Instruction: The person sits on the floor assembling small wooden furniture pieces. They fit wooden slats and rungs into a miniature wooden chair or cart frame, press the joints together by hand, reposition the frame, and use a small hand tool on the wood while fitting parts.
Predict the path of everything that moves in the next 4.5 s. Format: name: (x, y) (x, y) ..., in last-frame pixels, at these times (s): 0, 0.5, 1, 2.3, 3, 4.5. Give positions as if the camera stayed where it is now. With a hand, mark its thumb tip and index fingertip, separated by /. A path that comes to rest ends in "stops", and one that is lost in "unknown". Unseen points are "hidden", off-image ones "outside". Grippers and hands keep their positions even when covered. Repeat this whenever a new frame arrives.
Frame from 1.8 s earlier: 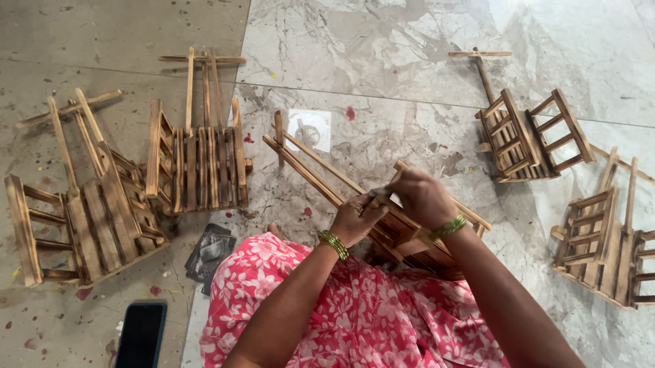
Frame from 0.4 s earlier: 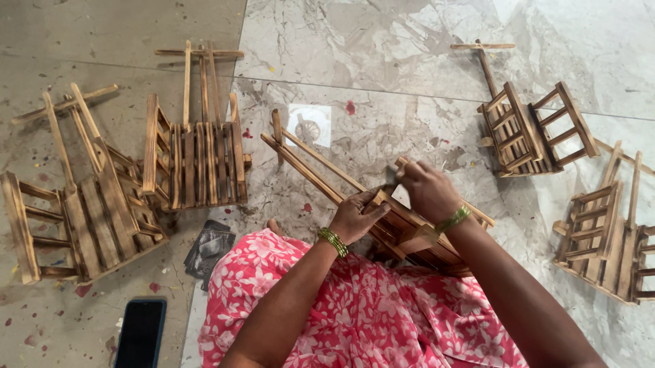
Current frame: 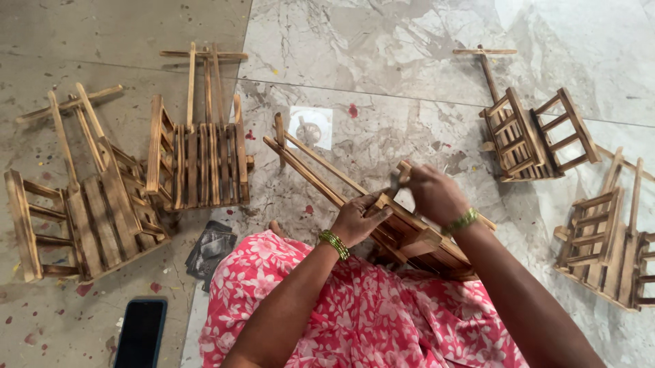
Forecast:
dark folded sandpaper: (401, 178) (388, 199) (402, 178) (409, 171) (431, 203) (426, 200)
right hand: (407, 183)/(398, 187) (400, 196)/(395, 198) (408, 194)/(398, 191) (423, 176)/(417, 177) (437, 205)/(425, 206) (436, 201)/(422, 203)

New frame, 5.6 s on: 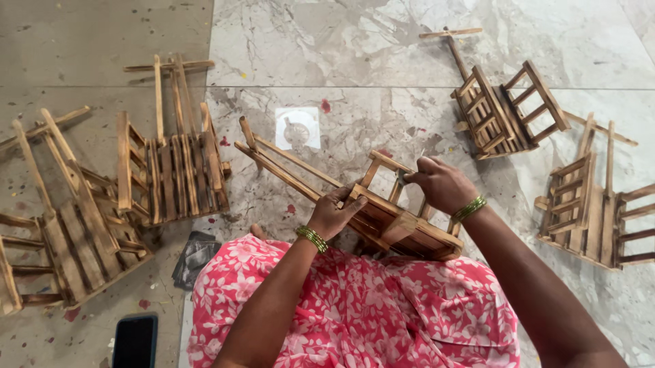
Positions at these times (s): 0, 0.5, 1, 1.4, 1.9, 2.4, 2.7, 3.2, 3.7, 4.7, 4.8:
dark folded sandpaper: (402, 179) (390, 197) (396, 174) (398, 175) (389, 194) (398, 176) (418, 178) (433, 195) (424, 189) (420, 212) (422, 212)
right hand: (408, 186)/(399, 187) (404, 195)/(392, 198) (405, 177)/(396, 178) (406, 179)/(397, 182) (399, 190)/(387, 191) (404, 181)/(393, 185) (430, 187)/(421, 184) (443, 202)/(431, 198) (437, 196)/(424, 195) (433, 218)/(421, 212) (433, 217)/(422, 212)

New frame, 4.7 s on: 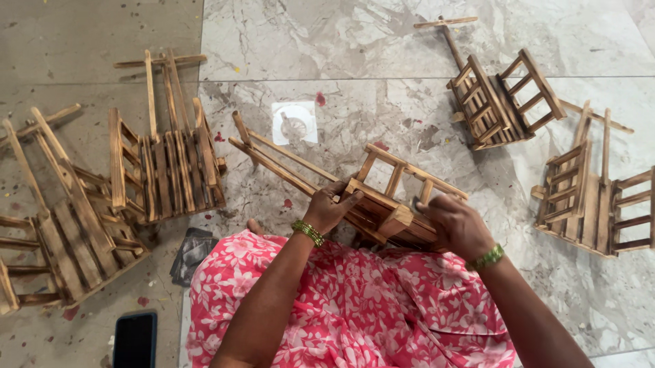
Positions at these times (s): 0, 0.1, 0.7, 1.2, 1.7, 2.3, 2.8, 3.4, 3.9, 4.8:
miniature wooden cart: (386, 209) (386, 208) (384, 209) (385, 208) (385, 207) (383, 199) (349, 193) stops
dark folded sandpaper: (418, 204) (419, 204) (420, 182) (425, 185) (454, 173) (457, 197) (429, 200) (398, 208) (397, 218) (413, 208)
left hand: (361, 196)/(355, 182) (361, 196)/(355, 180) (361, 195)/(353, 178) (362, 195)/(355, 180) (363, 196)/(350, 171) (388, 216)/(374, 188) (346, 209)/(339, 178) (349, 210)/(343, 178) stops
right hand: (431, 211)/(418, 205) (430, 209)/(419, 204) (434, 193)/(420, 187) (429, 197)/(420, 191) (460, 178)/(457, 172) (460, 201)/(454, 190) (431, 205)/(427, 197) (411, 213)/(398, 209) (414, 223)/(402, 216) (428, 215)/(412, 210)

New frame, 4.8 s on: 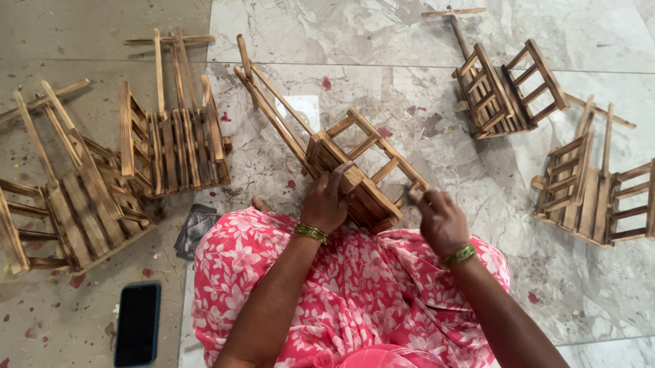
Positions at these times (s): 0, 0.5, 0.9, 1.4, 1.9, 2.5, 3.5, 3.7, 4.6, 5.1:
dark folded sandpaper: (413, 194) (422, 183) (418, 184) (402, 195) (394, 200) (413, 194) (418, 193) (397, 207) (417, 191) (448, 189)
right hand: (427, 201)/(412, 196) (437, 197)/(421, 188) (430, 198)/(416, 191) (419, 199)/(399, 194) (412, 203)/(398, 196) (426, 203)/(409, 193) (427, 206)/(411, 196) (422, 205)/(404, 199) (428, 203)/(412, 195) (449, 196)/(449, 184)

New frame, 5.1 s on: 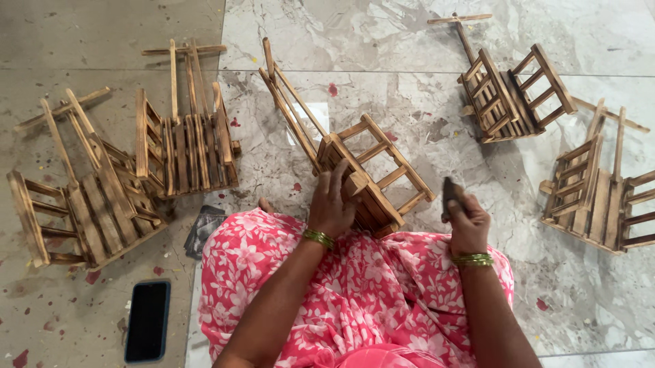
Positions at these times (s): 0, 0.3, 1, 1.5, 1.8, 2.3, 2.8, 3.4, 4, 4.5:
miniature wooden cart: (363, 179) (363, 176) (344, 115) (348, 160) (359, 172) (357, 171) (351, 166) (321, 136) (343, 148) (355, 172)
dark folded sandpaper: (451, 194) (457, 193) (466, 188) (467, 188) (454, 189) (445, 191) (444, 190) (446, 188) (439, 189) (373, 214)
left hand: (359, 194)/(347, 159) (399, 234)/(398, 203) (344, 136)/(335, 118) (311, 185)/(299, 172) (326, 192)/(312, 179) (321, 197)/(292, 174) (390, 204)/(376, 177) (278, 149)/(295, 151) (308, 160)/(328, 159) (360, 190)/(370, 182)
right hand: (453, 201)/(453, 189) (458, 199)/(459, 191) (465, 195)/(468, 187) (465, 195)/(467, 189) (453, 193)/(454, 186) (445, 191)/(445, 183) (444, 191)/(444, 184) (444, 189)/(445, 182) (439, 192)/(439, 188) (380, 228)/(376, 211)

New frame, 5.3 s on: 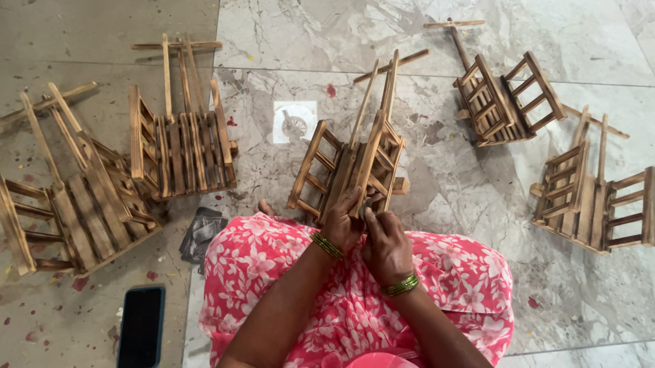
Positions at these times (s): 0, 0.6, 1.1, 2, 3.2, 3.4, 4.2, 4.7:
miniature wooden cart: (351, 174) (328, 146) (145, 110) (123, 140) (133, 141) stops
miniature wooden cart: (585, 203) (585, 203) (585, 203) (589, 199) (601, 214) (604, 218) (379, 170) (381, 173)
dark folded sandpaper: (366, 210) (410, 228) (397, 232) (554, 216) hidden hidden (404, 215) (430, 194)
left hand: (355, 188)/(368, 186) (363, 194)/(361, 173) (217, 140)/(206, 122) (198, 148)/(171, 139) (325, 199)/(321, 174) (345, 206)/(343, 183) (343, 189)/(338, 162) (345, 189)/(338, 169)
right hand: (370, 234)/(369, 211) (412, 236)/(409, 221) (397, 235)/(394, 222) (556, 221)/(564, 215) unknown

